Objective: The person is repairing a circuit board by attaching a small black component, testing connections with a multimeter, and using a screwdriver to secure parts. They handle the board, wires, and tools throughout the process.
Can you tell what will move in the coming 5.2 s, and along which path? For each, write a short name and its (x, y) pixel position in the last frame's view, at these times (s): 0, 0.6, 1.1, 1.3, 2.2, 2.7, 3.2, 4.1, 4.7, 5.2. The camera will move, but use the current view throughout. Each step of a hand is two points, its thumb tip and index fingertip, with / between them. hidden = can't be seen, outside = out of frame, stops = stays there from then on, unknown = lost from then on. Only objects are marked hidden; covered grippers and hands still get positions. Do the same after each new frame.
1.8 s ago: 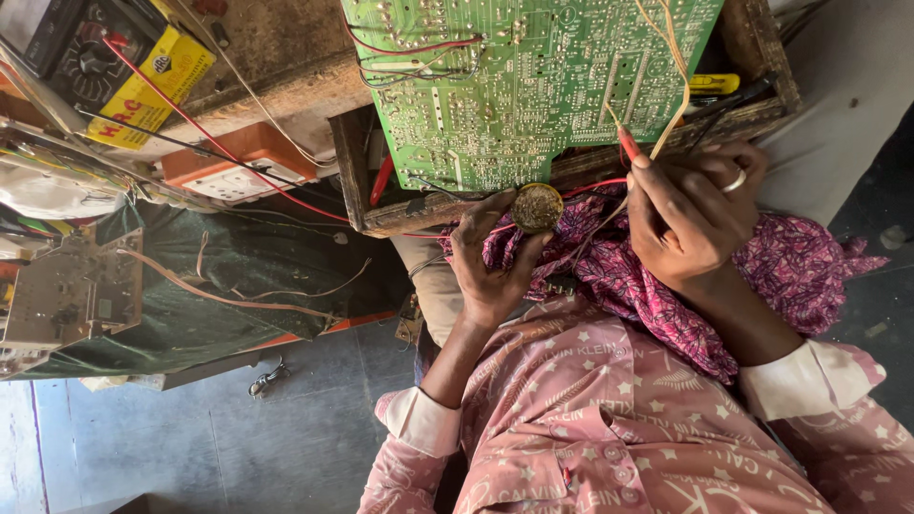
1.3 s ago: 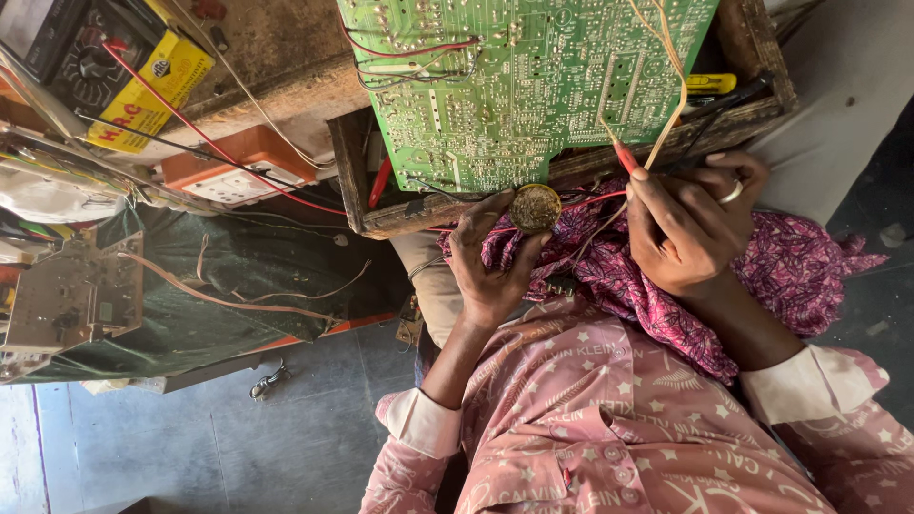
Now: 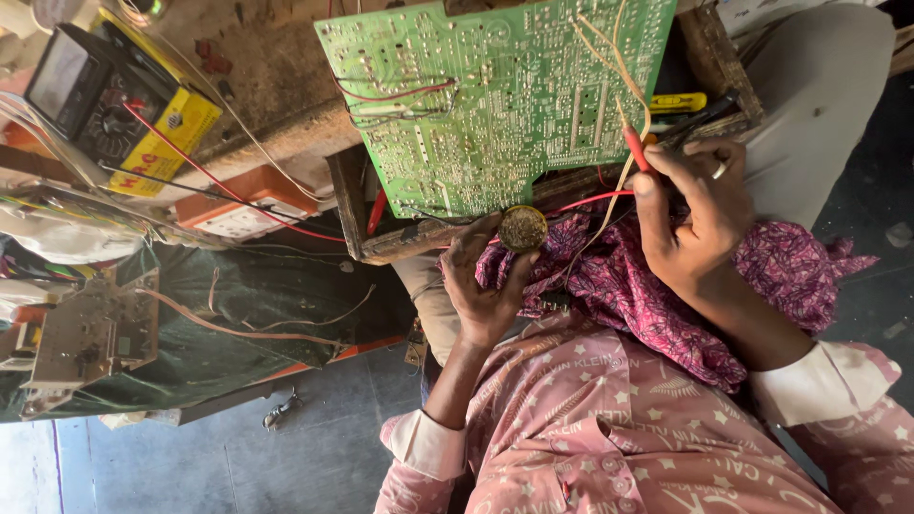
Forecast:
green and brown circuit board: (493, 100) (493, 100) (493, 100) (493, 100) (519, 95) (521, 107) (528, 163) (510, 167) (526, 175) (522, 181)
small round flux tin: (523, 228) (523, 228) (521, 229) (486, 225) (297, 81) (297, 81) (297, 81) (297, 81) hidden hidden
red multimeter probe: (636, 147) (620, 137) (594, 161) (594, 190) (601, 290) stops
left hand: (531, 257)/(458, 235) (531, 257)/(475, 234) (528, 258)/(468, 231) (493, 253)/(415, 227) (364, 123)/(375, 138) (379, 135)/(401, 123) (455, 134)/(473, 124) (420, 186)/(435, 168) (415, 177)/(398, 146) (517, 284)/(458, 255)
right hand: (639, 176)/(651, 155) (625, 164)/(632, 147) (601, 193)/(600, 174) (602, 218)/(596, 198) (695, 166)/(713, 115) (673, 166)/(712, 78) (642, 325)/(644, 276) (481, 336)/(474, 324) (687, 127)/(663, 133) (670, 181)/(659, 176)

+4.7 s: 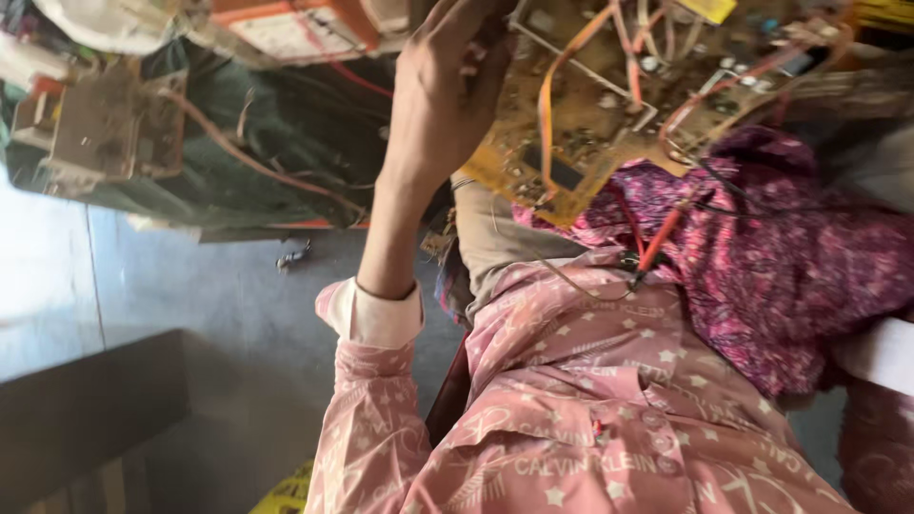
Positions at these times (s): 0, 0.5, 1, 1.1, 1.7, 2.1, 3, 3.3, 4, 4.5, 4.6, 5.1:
green and brown circuit board: (636, 79) (629, 86) (622, 92) (614, 103) (622, 125) (614, 127) (624, 99) (610, 123) stops
yellow screwdriver: hidden hidden hidden hidden (715, 277) (775, 269) (670, 224) (681, 222) (671, 228) (703, 233) (736, 224) (810, 257)
black IC chip: (553, 167) (553, 167) (553, 167) (553, 167) (607, 187) (609, 183) (634, 216) (601, 234) (541, 263) (534, 288) (528, 289) (541, 292)
left hand: (503, 41)/outside (580, 210)/(527, 158) (585, 193)/(542, 147) (587, 191)/(545, 148) (596, 195)/(560, 158) (600, 193)/(562, 153) (617, 262)/(549, 175) (609, 269)/(534, 179) (574, 282)/(528, 222) (562, 295)/(539, 229) (561, 304)/(536, 228) (558, 309)/(550, 223)
right hand: (904, 66)/(859, 66) (825, 137)/(810, 127) (808, 258)/(816, 238) (798, 285)/(810, 266) (753, 308)/(777, 291) (847, 273)/(847, 255) (655, 249)/(637, 238) (634, 254)/(627, 246) (597, 268)/(596, 264) (615, 276)/(612, 264) (644, 271)/(638, 263) (726, 306)/(713, 297)

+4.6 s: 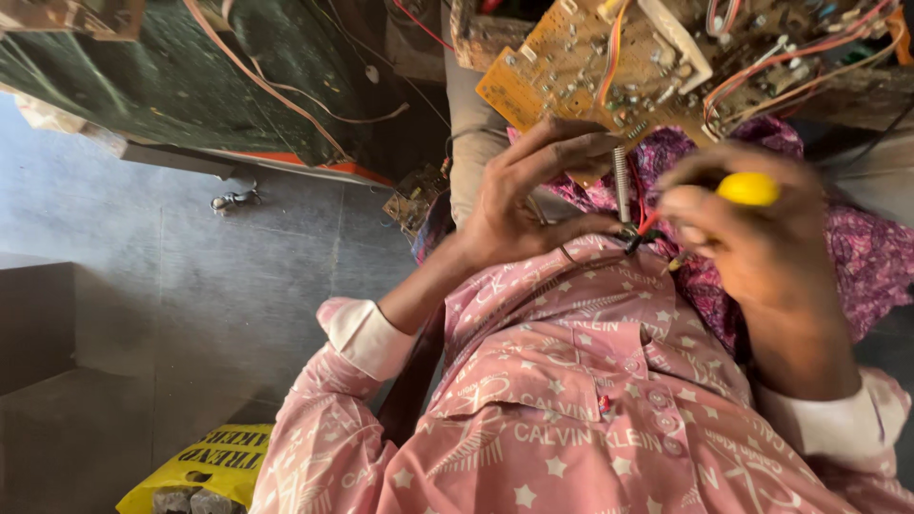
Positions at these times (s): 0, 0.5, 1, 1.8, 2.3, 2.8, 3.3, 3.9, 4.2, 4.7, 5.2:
yellow screwdriver: (743, 191) (786, 242) (819, 306) (829, 280) (823, 256) (821, 238) (816, 228) (792, 212) (848, 211) (773, 214) (766, 215)
black IC chip: (621, 184) (621, 189) (621, 190) (622, 199) (633, 204) (645, 202) (644, 206) (642, 209) (643, 206) (665, 221) (674, 226)
left hand: (609, 228)/(611, 141) (605, 233)/(615, 144) (597, 212)/(617, 150) (603, 221)/(631, 172) (616, 227)/(644, 202) (618, 227)/(646, 202) (625, 237)/(646, 214) (631, 238)/(648, 209) (638, 234)/(652, 202) (646, 243)/(669, 209) (650, 251)/(679, 205)
right hand: (693, 204)/(683, 199) (729, 260)/(715, 254) (729, 282)/(745, 262) (761, 269)/(756, 257) (758, 245)/(761, 256) (757, 225)/(745, 248) (748, 216)/(752, 254) (750, 204)/(727, 224) (763, 234)/(757, 218) (664, 250)/(714, 241) (664, 257)/(715, 245)

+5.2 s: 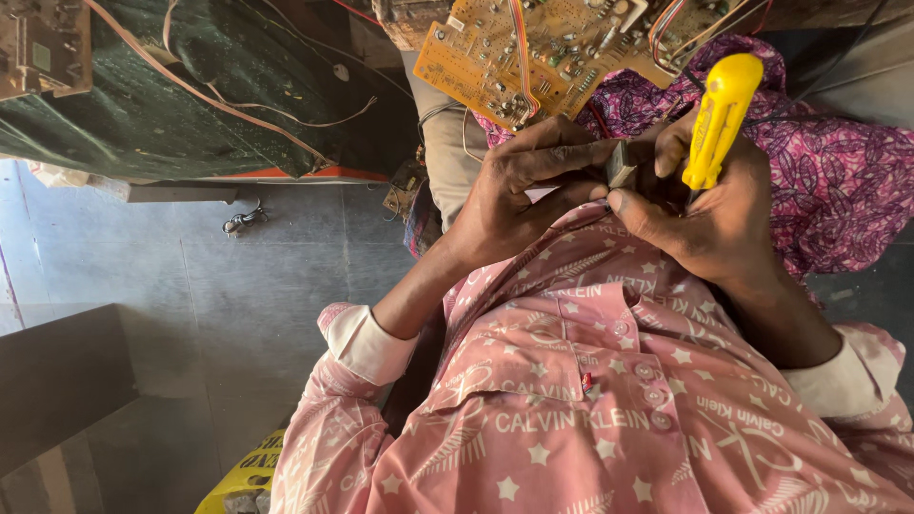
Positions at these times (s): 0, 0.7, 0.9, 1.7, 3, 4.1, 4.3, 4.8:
yellow screwdriver: (714, 136) (673, 139) (666, 131) (636, 145) (620, 148) stops
black IC chip: (620, 166) (604, 182) (604, 179) (602, 175) (597, 176) stops
left hand: (601, 197)/(617, 143) (587, 218)/(611, 139) (590, 220)/(613, 129) (591, 214)/(610, 119) (586, 216)/(603, 127) (591, 214)/(607, 131) (590, 216)/(607, 129) (584, 220)/(595, 131)
right hand: (617, 200)/(667, 178) (609, 211)/(643, 183) (614, 212)/(631, 183) (606, 208)/(611, 192) (609, 209)/(605, 203) (600, 212)/(603, 203) (603, 210)/(601, 204) (616, 202)/(606, 201)

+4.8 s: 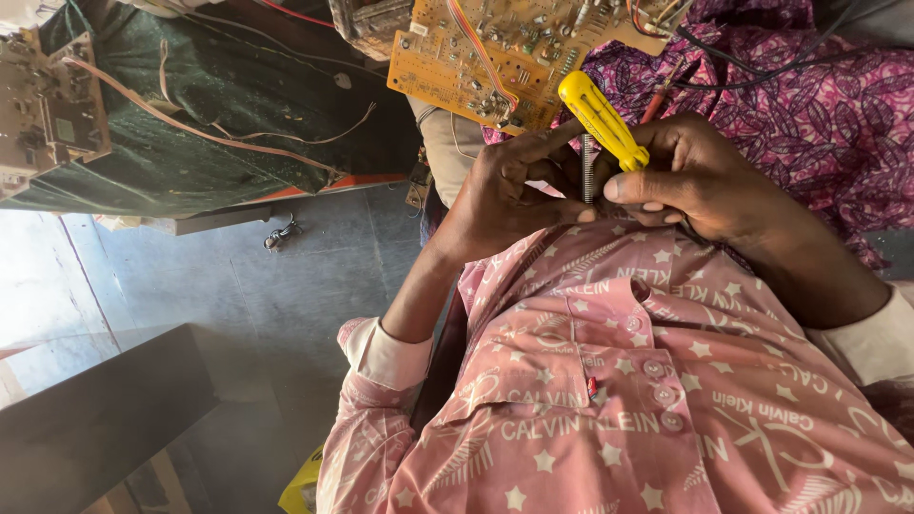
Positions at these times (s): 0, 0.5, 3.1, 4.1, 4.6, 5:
green and brown circuit board: (528, 43) (528, 43) (528, 43) (528, 43) outside outside
black IC chip: (587, 168) (587, 167) (507, 161) (549, 62) (497, 44) (486, 64)
left hand: (582, 216)/(582, 120) (584, 214)/(584, 117) (503, 149)/(503, 146) (466, 121)/(439, 91) (445, 82)/(424, 52) (456, 81)/(435, 45)
right hand: (614, 192)/(606, 192) (605, 191)/(598, 191) outside (583, 100)/(580, 64) (523, 74)/(526, 46) (518, 77)/(504, 49)

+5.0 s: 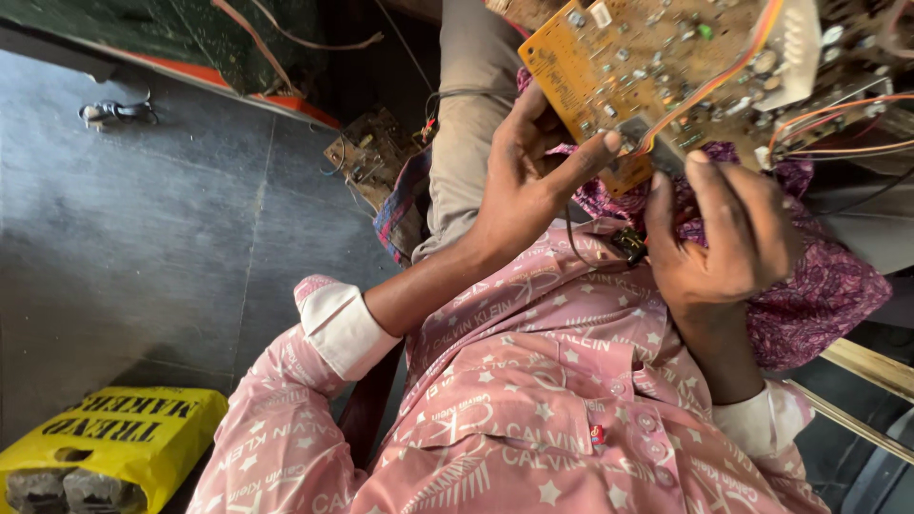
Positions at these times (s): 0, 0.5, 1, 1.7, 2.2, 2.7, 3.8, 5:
green and brown circuit board: (707, 71) (706, 61) (706, 54) (706, 54) (692, 62) (696, 76) (672, 87) (804, 107)
black IC chip: (654, 147) (649, 130) (645, 131) (647, 113) (640, 114) (628, 128) (619, 140) hidden
left hand: (613, 142)/(595, 90) (613, 142)/(598, 91) (617, 134)/(600, 88) (633, 118)/(612, 97) (626, 115)/(606, 97) (618, 121)/(608, 105) (613, 126)/(602, 86) (676, 262)/(683, 177)
right hand: (668, 173)/(699, 153) (659, 162)/(690, 139) (661, 159)/(690, 138) (659, 155)/(678, 130) (649, 158)/(674, 135) (639, 162)/(667, 136) (629, 188)/(649, 157) (713, 293)/(895, 255)

